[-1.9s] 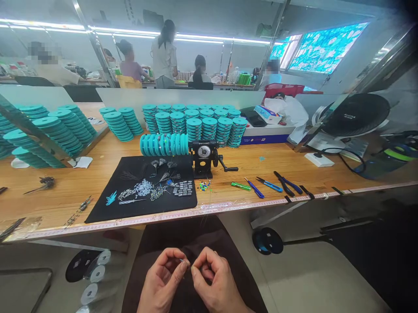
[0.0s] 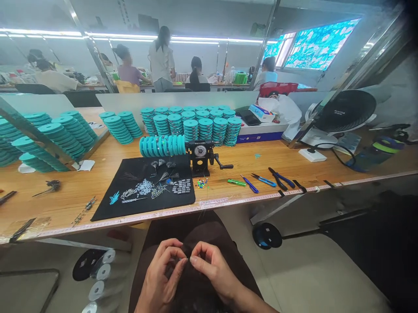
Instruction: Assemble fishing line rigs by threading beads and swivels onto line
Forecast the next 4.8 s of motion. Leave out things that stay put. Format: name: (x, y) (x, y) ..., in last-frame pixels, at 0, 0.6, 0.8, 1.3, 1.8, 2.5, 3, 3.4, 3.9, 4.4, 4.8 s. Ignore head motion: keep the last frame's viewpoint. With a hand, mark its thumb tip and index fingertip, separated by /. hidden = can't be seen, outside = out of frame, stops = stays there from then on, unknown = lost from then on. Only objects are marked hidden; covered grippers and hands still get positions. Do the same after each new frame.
fishing line rig with blue sleeve: (189, 259) (184, 260) (186, 255) (187, 244) (190, 243) (187, 248) (187, 243) (199, 247) (192, 259) (192, 260) (192, 256)
small metal swivel: hidden hidden hidden hidden hidden hidden (121, 187) (175, 234) (176, 241) stops
left hand: (185, 258)/(186, 263) (175, 256)/(182, 257) (165, 244)/(171, 245) (127, 193)/(127, 195) (133, 190)/(132, 189) (133, 188)/(131, 189) (125, 186)/(125, 188) (175, 233)/(174, 234) (175, 241)/(172, 240) (175, 242)/(171, 242) (178, 244)/(173, 244)
right hand: (190, 258)/(195, 264) (187, 260)/(191, 267) (190, 253)/(197, 261) (190, 240)/(198, 253) (193, 239)/(199, 252) (190, 244)/(196, 256) (192, 239)/(197, 251) (200, 249)/(206, 259) (194, 262)/(200, 272) (196, 262)/(200, 271) (196, 259)/(200, 268)

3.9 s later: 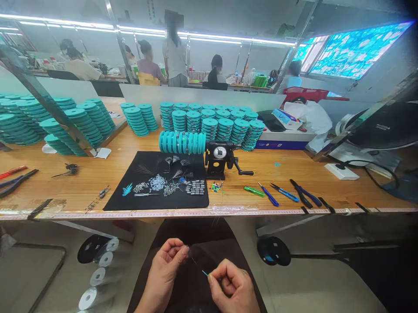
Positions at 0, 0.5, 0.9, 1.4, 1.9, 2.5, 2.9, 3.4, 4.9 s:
fishing line rig with blue sleeve: (204, 272) (205, 273) (204, 267) (205, 272) (201, 262) (202, 260) (200, 267) (204, 261) (206, 279)
small metal swivel: (188, 248) (188, 248) (189, 250) (189, 249) (197, 259) (200, 262) (201, 265) (203, 269) hidden
left hand: (188, 248)/(183, 245) (187, 248)/(181, 247) (190, 252)/(184, 250) (188, 250)/(182, 248) (197, 260)/(190, 253) (202, 264)/(202, 269) (202, 272)/(197, 282) (204, 268)/(198, 280) (209, 281)/(205, 292)
right hand: (207, 276)/(213, 289) (209, 276)/(213, 288) (209, 271)/(212, 283) (211, 275)/(215, 288) (206, 266)/(208, 277) (204, 264)/(205, 267) (202, 262)/(203, 269) (229, 240)/(224, 245) (206, 279)/(207, 284)

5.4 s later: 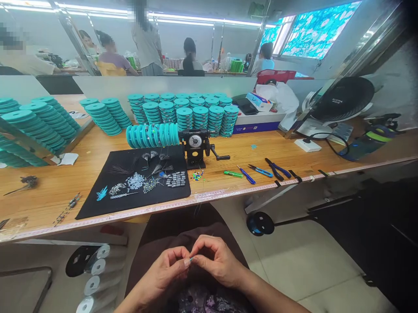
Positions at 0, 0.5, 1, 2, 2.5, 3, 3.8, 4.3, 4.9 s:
fishing line rig with blue sleeve: (191, 258) (191, 259) (189, 260) (191, 261) (186, 242) (185, 244) (204, 204) (202, 199) (195, 202)
left hand: (192, 258)/(187, 269) (192, 259)/(190, 266) (190, 261)/(186, 268) (193, 260)/(188, 270) (187, 253)/(182, 265) (183, 244)/(180, 257) (206, 202)/(203, 210) (202, 199)/(202, 208) (195, 198)/(194, 206)
right hand: (191, 260)/(192, 260) (192, 256)/(194, 261) (191, 262)/(191, 264) (194, 259)/(194, 264) (204, 227)/(202, 224) (218, 203)/(219, 207) (209, 223)/(203, 226) (205, 217)/(203, 225) (196, 221)/(193, 226)

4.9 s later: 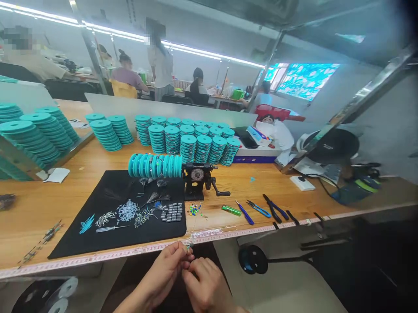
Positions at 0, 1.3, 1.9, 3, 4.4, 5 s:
fishing line rig with blue sleeve: (190, 248) (186, 235) (191, 246) (190, 233) (189, 232) (192, 248)
left hand: (192, 245)/(188, 254) (180, 256)/(195, 254) (193, 243)/(185, 258) (189, 244)/(195, 248) (188, 247)/(192, 253) (188, 253)/(191, 258)
right hand: (190, 275)/(185, 279) (182, 229)/(180, 235) (190, 263)/(183, 257) (187, 231)/(186, 236) (190, 230)/(190, 229) (196, 253)/(189, 259)

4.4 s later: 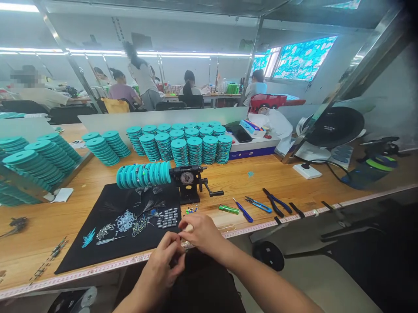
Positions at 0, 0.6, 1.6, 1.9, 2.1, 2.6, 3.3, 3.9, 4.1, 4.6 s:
fishing line rig with blue sleeve: (181, 237) (184, 252) (183, 256) (178, 248) (181, 240) (183, 256) (179, 244) (183, 257) (184, 257) (179, 244)
left hand: (181, 252)/(185, 258) (181, 258)/(184, 263) (182, 256)/(181, 265) (177, 260)/(182, 263) (178, 256)/(186, 260) (182, 256)/(180, 265) (177, 256)/(186, 260) (182, 258)/(182, 264) (180, 260)/(181, 266) (179, 258)/(189, 259)
right hand: (182, 234)/(182, 233) (188, 258)/(182, 264) (183, 267)/(183, 272) (184, 251)/(179, 255) (179, 239)/(179, 243) (185, 260)/(187, 263) (177, 243)/(177, 245) (181, 268)/(183, 268) (187, 261)/(184, 267) (175, 245)/(176, 246)

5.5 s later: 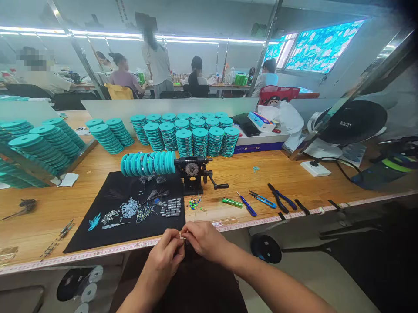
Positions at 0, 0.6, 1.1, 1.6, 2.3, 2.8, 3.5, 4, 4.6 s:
fishing line rig with blue sleeve: (182, 237) (186, 246) (179, 238) (184, 236) (188, 247) (184, 237) (189, 248) (182, 235) (188, 248)
right hand: (185, 234)/(182, 237) (189, 244)/(191, 249) (183, 241)/(179, 243) (184, 238)/(182, 240) (192, 256)/(187, 259) (182, 234)/(182, 237) (191, 257)/(188, 261) (180, 234)/(179, 236) (189, 255)/(189, 256)

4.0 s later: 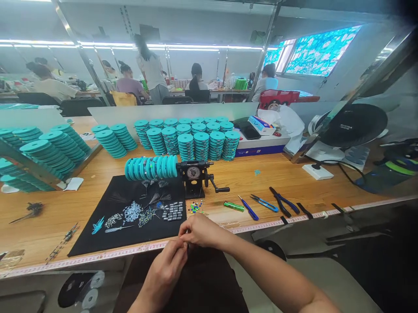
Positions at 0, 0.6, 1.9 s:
fishing line rig with blue sleeve: (183, 239) (189, 252) (193, 246)
left hand: (182, 253)/(192, 255) (189, 252)/(186, 259) (192, 246)/(198, 241)
right hand: (182, 238)/(180, 240) (191, 260)/(191, 261) (195, 250)/(195, 253)

